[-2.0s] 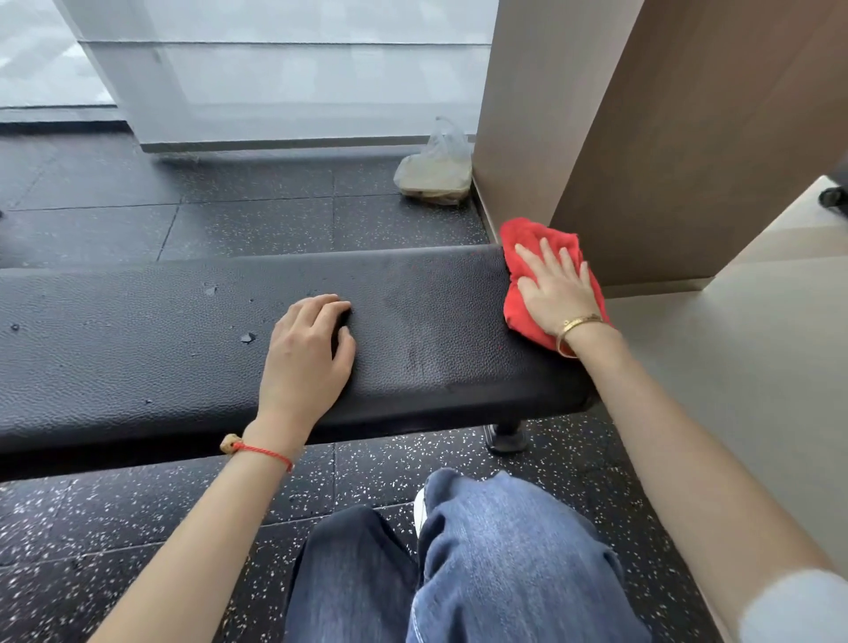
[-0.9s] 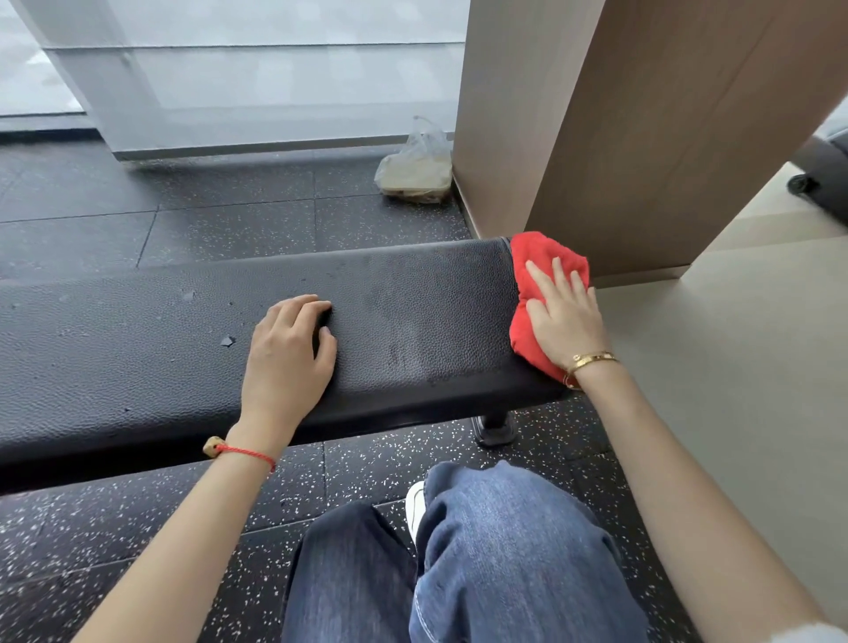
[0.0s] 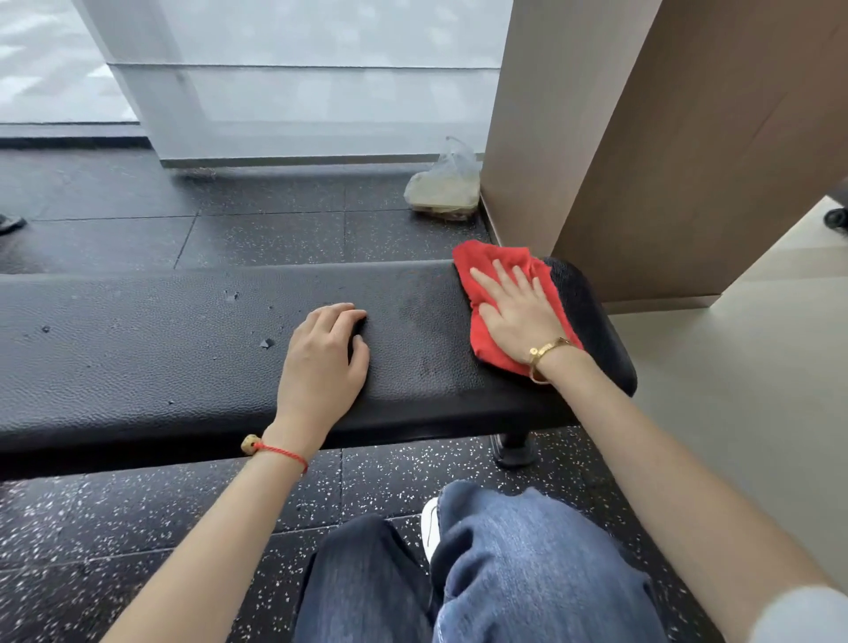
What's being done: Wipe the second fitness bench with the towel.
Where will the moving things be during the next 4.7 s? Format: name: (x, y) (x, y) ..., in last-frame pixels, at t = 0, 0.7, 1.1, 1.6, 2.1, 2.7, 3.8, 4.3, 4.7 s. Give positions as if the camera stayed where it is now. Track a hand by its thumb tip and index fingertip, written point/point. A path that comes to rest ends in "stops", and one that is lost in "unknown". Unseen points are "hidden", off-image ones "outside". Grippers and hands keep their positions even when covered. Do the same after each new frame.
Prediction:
red towel: (514, 308) (440, 323) (502, 296) (548, 311) (554, 292) (567, 296) (512, 347) (455, 345) (410, 322)
left hand: (355, 341)/(357, 319) (355, 341)/(358, 320) (355, 341)/(358, 319) (356, 341)/(359, 318) (356, 342)/(359, 320) (356, 343)/(359, 320) (355, 340)/(359, 319) (349, 346)/(357, 322) (333, 336)/(345, 310)
right hand: (483, 303)/(476, 266) (410, 323)/(397, 281) (471, 287)/(469, 252) (518, 304)/(510, 268) (530, 286)/(525, 254) (544, 289)/(541, 257) (489, 345)/(471, 303) (426, 348)/(407, 305) (382, 322)/(364, 281)

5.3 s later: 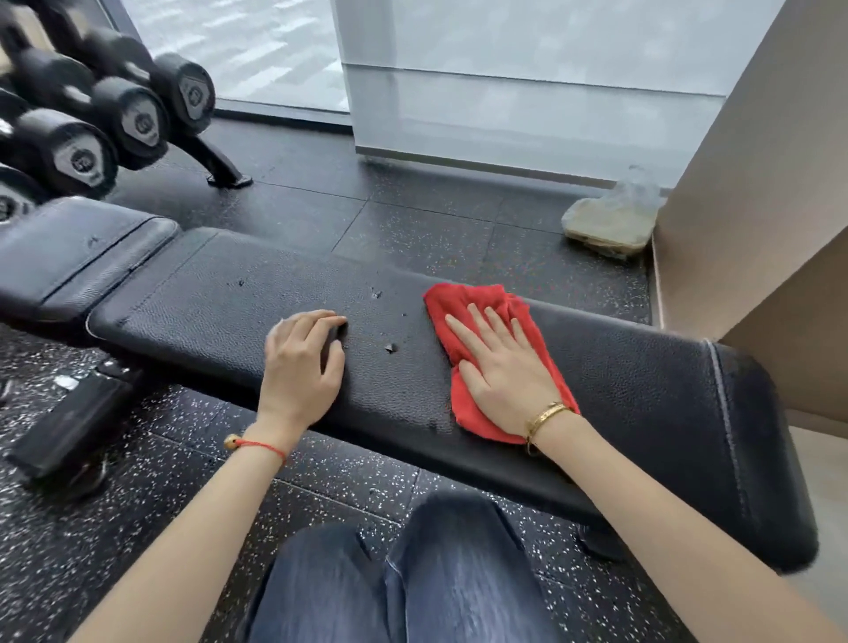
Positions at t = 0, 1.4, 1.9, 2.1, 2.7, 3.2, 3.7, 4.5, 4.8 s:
red towel: (497, 359) (435, 358) (416, 362) (484, 353) (562, 344) (504, 396) (482, 413) (561, 357) (512, 409)
right hand: (465, 359)/(454, 311) (400, 358)/(391, 311) (379, 364)/(373, 314) (451, 349)/(448, 303) (530, 333)/(540, 292) (465, 390)/(466, 338) (443, 411)/(448, 358) (526, 344)/(535, 301) (476, 405)/(472, 350)

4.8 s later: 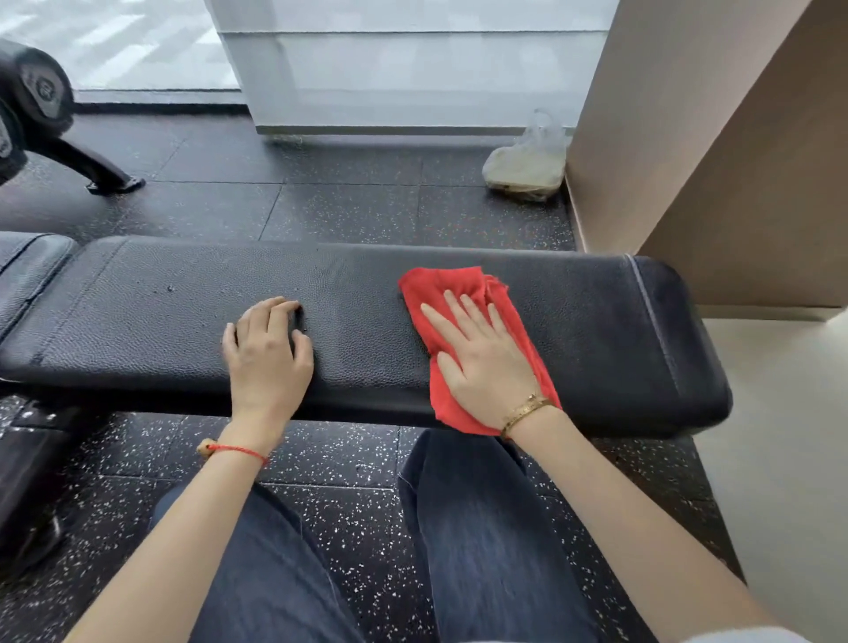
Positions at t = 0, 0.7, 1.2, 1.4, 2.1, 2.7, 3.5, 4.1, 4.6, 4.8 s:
red towel: (476, 347) (641, 360) (666, 366) (662, 321) (397, 287) (331, 285) (278, 284) (268, 284) (215, 261) (199, 285)
left hand: (295, 336)/(292, 309) (445, 331)/(443, 303) (443, 332)/(442, 304) (443, 331)/(442, 304) (241, 335)/(240, 308) (180, 325)/(178, 301) (181, 328)/(181, 302) (174, 324)/(179, 300) (100, 316)/(103, 293) (97, 322)/(103, 301)
right hand: (443, 352)/(428, 302) (610, 353)/(609, 304) (635, 358)/(634, 308) (633, 308)/(636, 266) (361, 288)/(350, 249) (296, 287)/(286, 248) (243, 289)/(229, 248) (236, 296)/(212, 255) (176, 269)/(163, 234) (165, 299)/(136, 264)

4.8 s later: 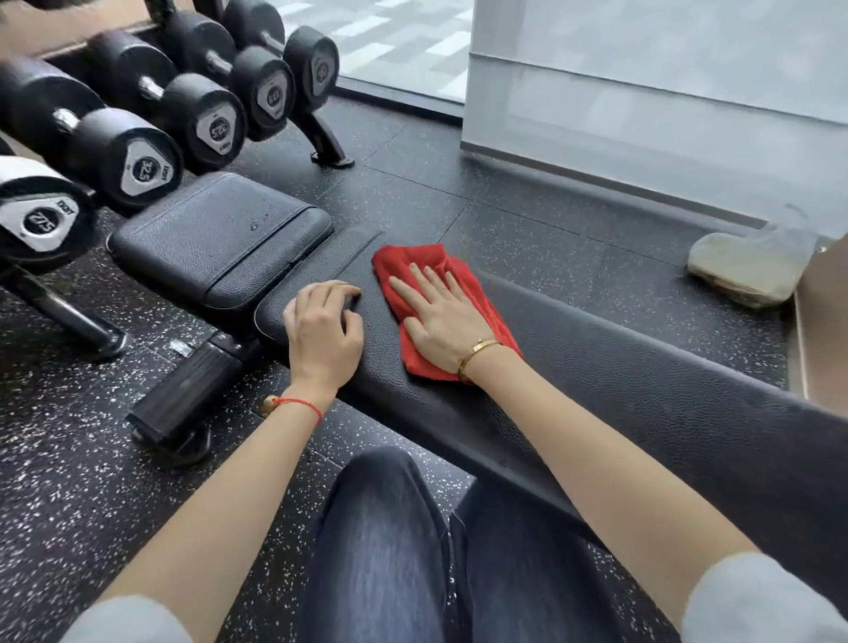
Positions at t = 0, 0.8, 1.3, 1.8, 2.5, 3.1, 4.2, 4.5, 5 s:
red towel: (440, 312) (485, 353) (515, 384) (575, 431) (560, 435) (632, 445) (804, 533) outside outside
left hand: (348, 315)/(357, 296) (348, 316)/(357, 296) (350, 317)/(356, 298) (456, 339)/(461, 314) (474, 356)/(483, 333) (475, 356)/(484, 333) (647, 420)/(647, 386) (672, 433)/(669, 401) (670, 433)/(667, 400)
right hand: (409, 316)/(396, 273) (453, 352)/(442, 303) (478, 381)/(473, 328) (533, 426)/(531, 365) (520, 430)/(532, 373) (591, 432)/(594, 375) (751, 506)/(757, 443) outside outside

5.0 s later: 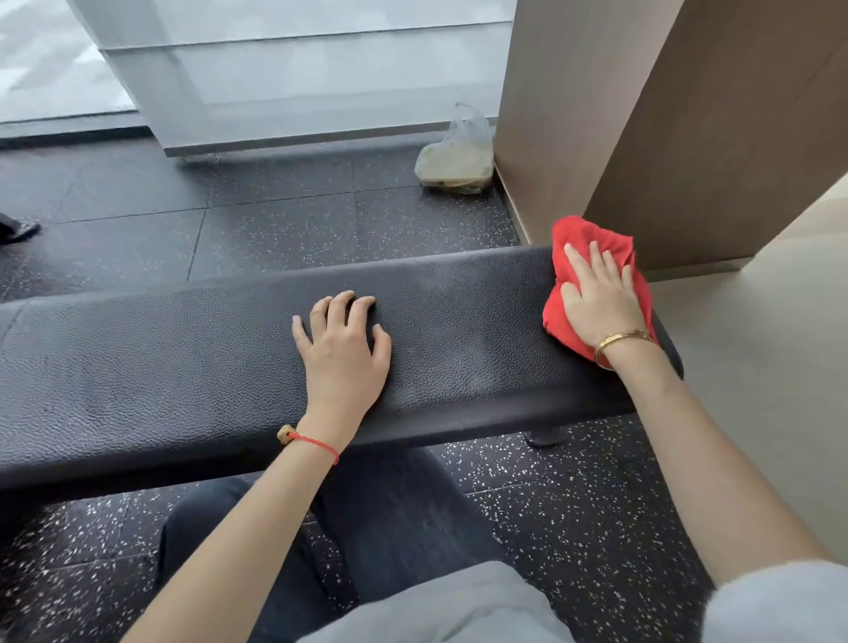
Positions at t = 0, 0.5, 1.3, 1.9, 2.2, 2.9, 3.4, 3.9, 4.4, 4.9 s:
red towel: (596, 289) (554, 306) (152, 313) (48, 401) (9, 377) outside outside (73, 340) (151, 341) (181, 360)
left hand: (374, 329)/(366, 303) (372, 329)/(363, 303) outside outside outside outside outside outside outside outside
right hand: (571, 283)/(572, 244) (517, 304)/(511, 257) (100, 334)/(79, 294) (12, 419)/outside outside outside outside (22, 350)/(16, 306) (109, 348)/(100, 303) (146, 367)/(130, 318)

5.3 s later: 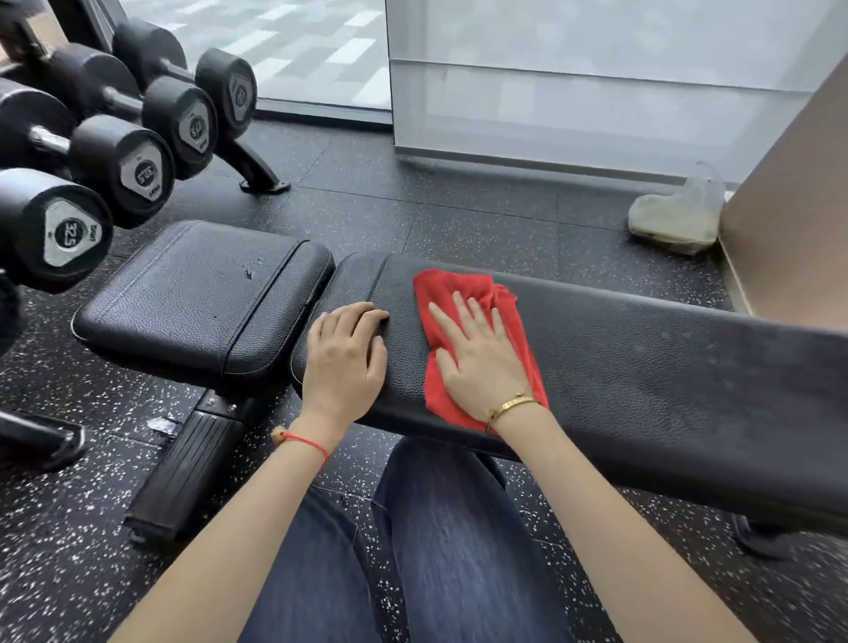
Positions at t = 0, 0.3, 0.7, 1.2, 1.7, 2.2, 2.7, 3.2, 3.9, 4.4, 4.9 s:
red towel: (477, 347) (576, 338) (452, 364) (409, 284) (284, 285) (252, 258) (241, 250) (228, 293) (227, 311) (251, 287) (258, 252)
left hand: (378, 339)/(380, 319) (377, 339)/(379, 318) (372, 336)/(377, 318) (362, 337)/(359, 311) (170, 310)/(164, 283) (128, 318)/(121, 294) (129, 320)/(117, 294) (88, 330)/(79, 305) (88, 345)/(91, 308) (98, 331)/(92, 306) (143, 317)/(114, 291)
right hand: (441, 346)/(436, 298) (543, 331)/(545, 288) (419, 368)/(400, 320) (380, 288)/(363, 254) (250, 294)/(225, 261) (215, 265)/(200, 234) (205, 256)/(190, 227) (200, 303)/(170, 272) (189, 322)/(161, 286) (217, 294)/(197, 260) (226, 255)/(210, 226)

